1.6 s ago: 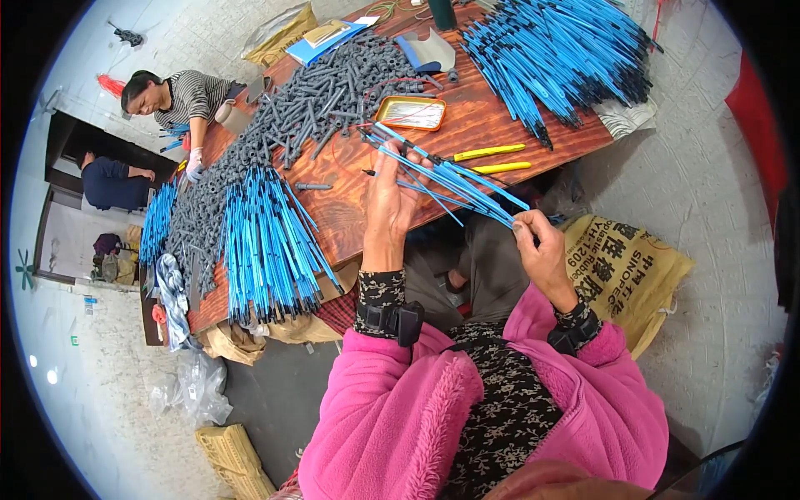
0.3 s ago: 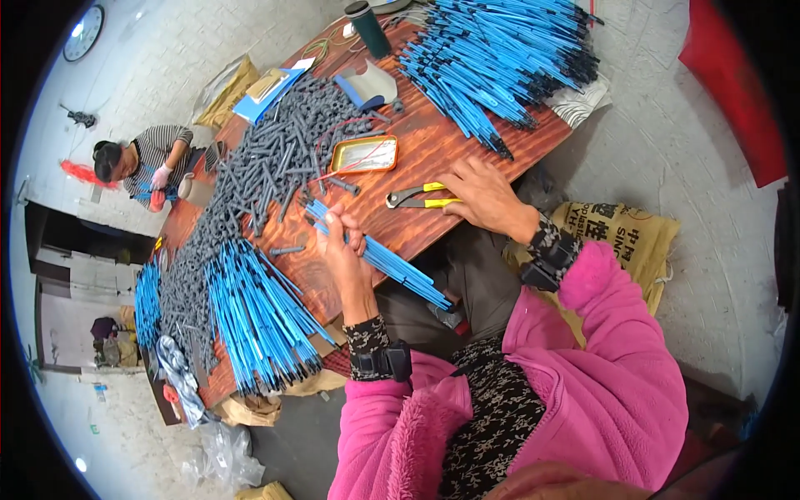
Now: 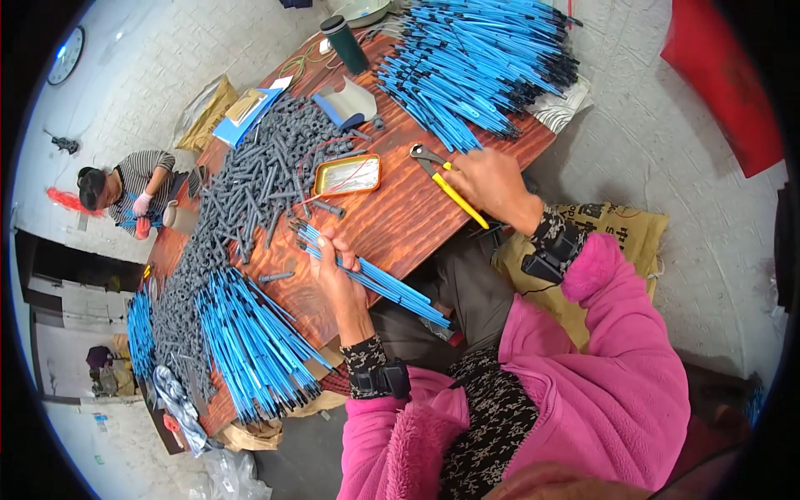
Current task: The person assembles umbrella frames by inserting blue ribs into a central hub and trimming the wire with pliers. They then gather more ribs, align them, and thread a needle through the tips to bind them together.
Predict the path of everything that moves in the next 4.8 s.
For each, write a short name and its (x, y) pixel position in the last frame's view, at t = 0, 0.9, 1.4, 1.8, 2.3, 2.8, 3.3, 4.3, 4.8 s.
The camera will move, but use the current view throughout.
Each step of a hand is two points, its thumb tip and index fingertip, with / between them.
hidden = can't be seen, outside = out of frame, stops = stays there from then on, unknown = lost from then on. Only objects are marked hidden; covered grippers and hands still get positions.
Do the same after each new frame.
bundle of blue umbrella ribs: (372, 276) (376, 277) (375, 276) (374, 276) (376, 276) (381, 266) (384, 268) (394, 267) (399, 262)
blue umbrella rib: hidden hidden hidden (442, 130) (517, 130) (429, 160) (403, 234) (392, 231) (386, 230)
left hand: (318, 238)/(329, 232) (320, 238)/(332, 231) (324, 236)/(332, 230) (325, 235)/(333, 229) (326, 235)/(335, 228) (338, 225)/(348, 217) (330, 227)/(343, 219) (339, 224)/(344, 220) (334, 227)/(333, 224)
right hand: (455, 174)/(466, 168) (468, 106)/(474, 104) (475, 100)/(481, 97) (464, 137)/(471, 135) (539, 168)/(534, 163) (481, 216)/(466, 196) (464, 256)/(455, 266) (441, 253)/(443, 247) (435, 244)/(436, 234)

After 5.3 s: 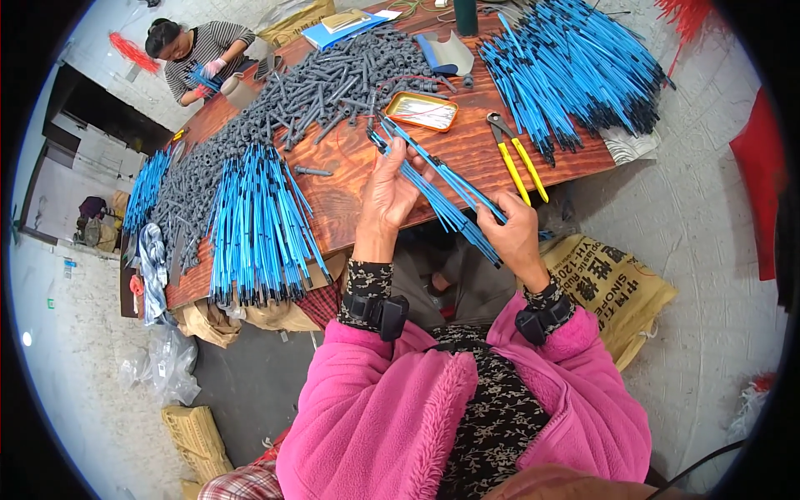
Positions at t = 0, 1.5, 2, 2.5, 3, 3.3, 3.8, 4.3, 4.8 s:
bundle of blue umbrella ribs: (436, 199) (441, 212) (419, 198) (414, 201) (415, 202) (416, 203) (418, 206) (422, 199) (419, 196)
blue umbrella rib: hidden hidden hidden hidden (514, 113) (512, 107) (491, 97) (448, 153) (493, 98)
left hand: (399, 144)/(399, 143) (434, 168)/(448, 154) (407, 148)/(411, 139) (399, 151)/(403, 143) (402, 152)/(403, 144) (402, 151)/(402, 144) (401, 148)/(402, 141) (411, 148)/(411, 140) (404, 148)/(398, 138)
right hand: (479, 209)/(488, 208) (436, 234)/(443, 214) (560, 121)/(565, 125) (557, 125)/(567, 129) (558, 134)/(565, 138) (557, 137)/(563, 142) (565, 137)/(570, 142) (524, 174)/(520, 183) (539, 183)/(519, 202)

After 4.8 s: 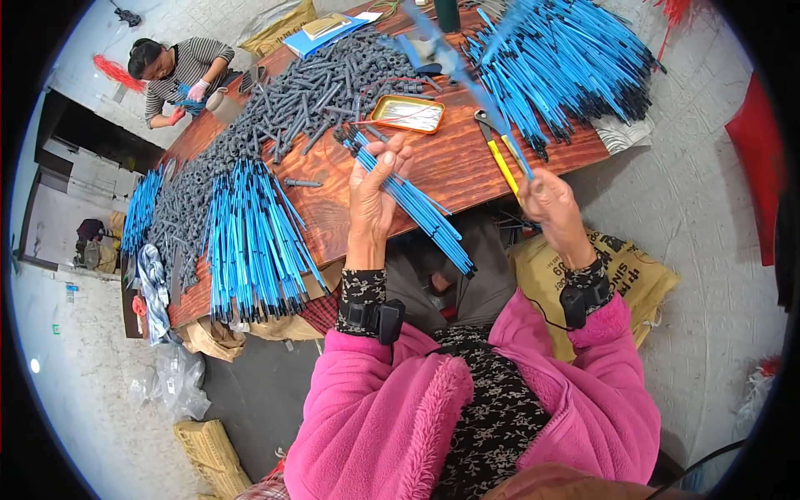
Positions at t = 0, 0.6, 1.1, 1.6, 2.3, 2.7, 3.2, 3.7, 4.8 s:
blue umbrella rib: (480, 96) (431, 176) (427, 171) (425, 169) (427, 175) (436, 201) hidden hidden hidden
left hand: (392, 154)/(385, 144) (389, 149)/(384, 135) (388, 149)/(379, 147) (379, 149)/(375, 139) (385, 160)/(375, 132) (381, 163)/(391, 153) (394, 160)/(399, 150) (382, 148)/(382, 133) (375, 152)/(375, 142)
right hand: (533, 181)/(513, 201) (493, 217)/(485, 226) (495, 212)/(488, 214) (489, 214)/(480, 218) (476, 225)/(471, 229) (478, 236)/(472, 218) (435, 224)/(436, 206) (530, 106)/(539, 110) (560, 92)/(571, 111)

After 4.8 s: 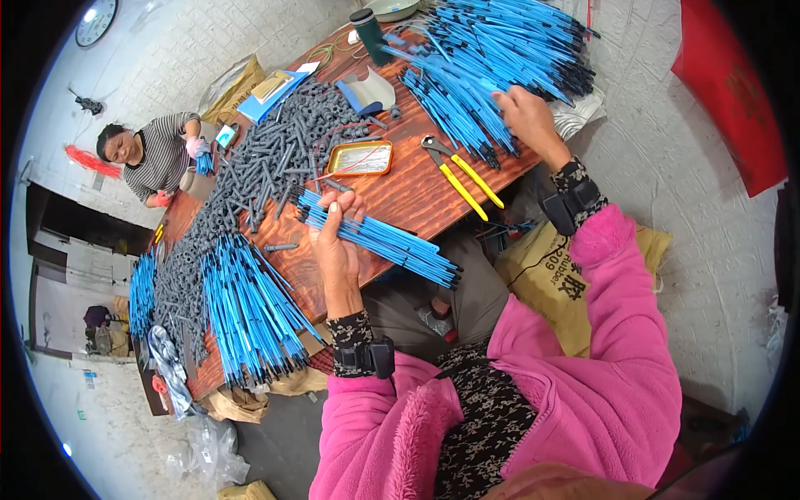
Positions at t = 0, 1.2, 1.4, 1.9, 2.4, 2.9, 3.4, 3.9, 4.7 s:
bundle of blue umbrella ribs: (379, 240) (368, 247) (377, 238) (376, 233) (388, 243) (388, 245) (387, 250) (380, 250) (392, 262)
blue umbrella rib: (450, 71) (428, 157) (392, 199) (382, 209) (389, 208) (384, 212) (385, 215) (394, 231) hidden
left hand: (335, 209)/(333, 199) (311, 215)/(312, 205) (325, 201)/(327, 191) (326, 206)/(320, 197) (332, 206)/(328, 199) (333, 203)/(334, 201) (337, 204)/(333, 204) (328, 211)/(331, 206) (346, 239)/(357, 220)
right hand: (497, 96)/(514, 111) (506, 164)/(509, 174) (467, 196)/(472, 208) (449, 235)/(455, 236) (452, 234)/(456, 215) (452, 237)/(450, 224) (453, 243)/(449, 233) (453, 248)/(448, 248) (405, 279)/(392, 232)

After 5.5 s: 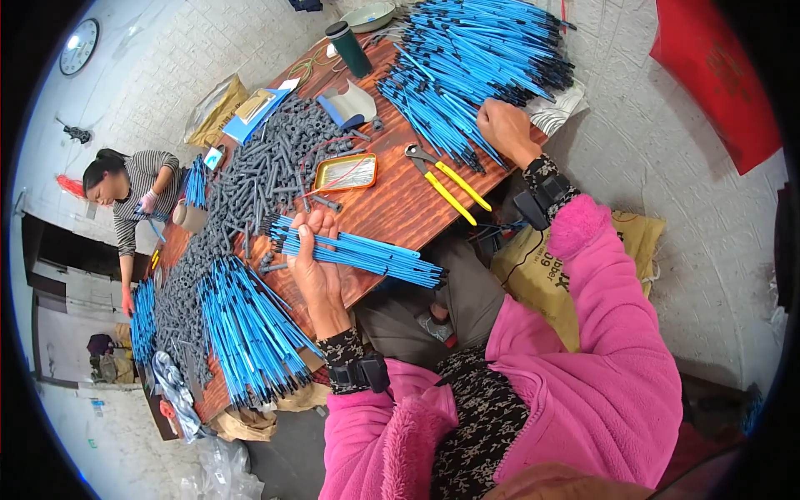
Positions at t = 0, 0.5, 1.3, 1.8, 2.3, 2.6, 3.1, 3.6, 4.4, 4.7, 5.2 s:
bundle of blue umbrella ribs: (359, 252) (358, 255) (362, 254) (361, 252) (360, 248) (361, 251) (364, 249) (371, 258) (370, 275) (355, 253) (350, 249)
blue umbrella rib: hidden (446, 90) (469, 125) (447, 122) (390, 200) (378, 216) (372, 217) (377, 233) hidden hidden hidden
blue umbrella rib: hidden hidden hidden hidden (494, 131) (494, 131) (494, 131) (494, 131) (494, 131) (494, 131) (483, 119)
left hand: (301, 227)/(300, 214) (303, 228)/(299, 212) (307, 229)/(305, 216) (307, 226)/(305, 213) (316, 220)/(319, 204) (313, 226)/(314, 206) (320, 227)/(316, 208) (321, 230)/(315, 211) (352, 260)/(345, 234) (317, 233)/(307, 215) (308, 227)/(298, 213)
right hand: (479, 114)/(489, 115) (491, 125)/(498, 126) (521, 185)/(519, 186) (520, 164)/(513, 175) (490, 209)/(489, 227) (469, 232)/(467, 249) (458, 246)/(456, 262) (457, 254)/(459, 274) (410, 273)/(404, 221) (425, 251)/(420, 230) (540, 153)/(537, 163)

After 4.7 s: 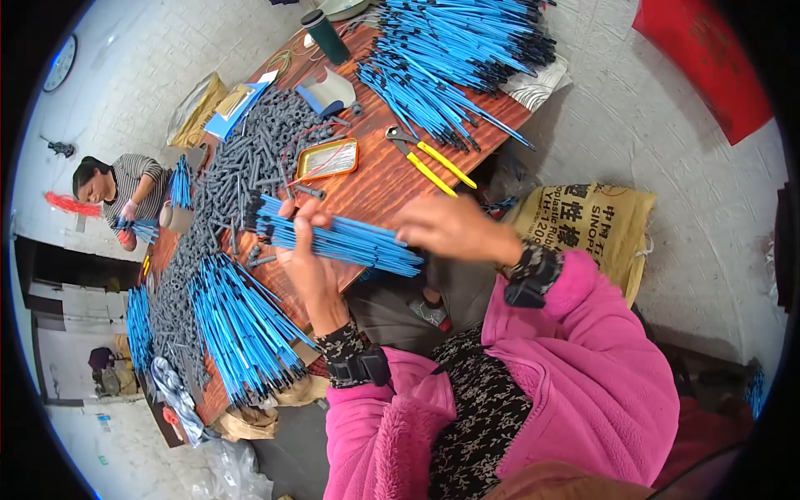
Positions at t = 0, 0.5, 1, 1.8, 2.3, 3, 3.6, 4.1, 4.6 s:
bundle of blue umbrella ribs: (340, 237) (335, 234) (338, 233) (340, 232) (342, 233) (352, 242) (357, 261) (368, 273) (359, 262)
blue umbrella rib: (481, 111) (466, 97) (468, 57) (373, 179) (363, 201) (376, 199) (380, 233) hidden hidden
left hand: (300, 219)/(290, 202) (291, 215)/(282, 201) (295, 214)/(289, 203) (295, 205)/(298, 197) (289, 206)/(292, 198) (307, 201)/(309, 199) (322, 226)/(323, 210) (356, 240)/(352, 223) (356, 234)/(354, 220)
right hand: (412, 231)/(406, 211) (526, 128)/(523, 139) (514, 134)/(507, 144) (462, 208)/(465, 225) (450, 218)/(448, 222) (454, 214)/(452, 210) (430, 247)/(436, 223) (380, 305)/(373, 289) (358, 214)/(354, 208)

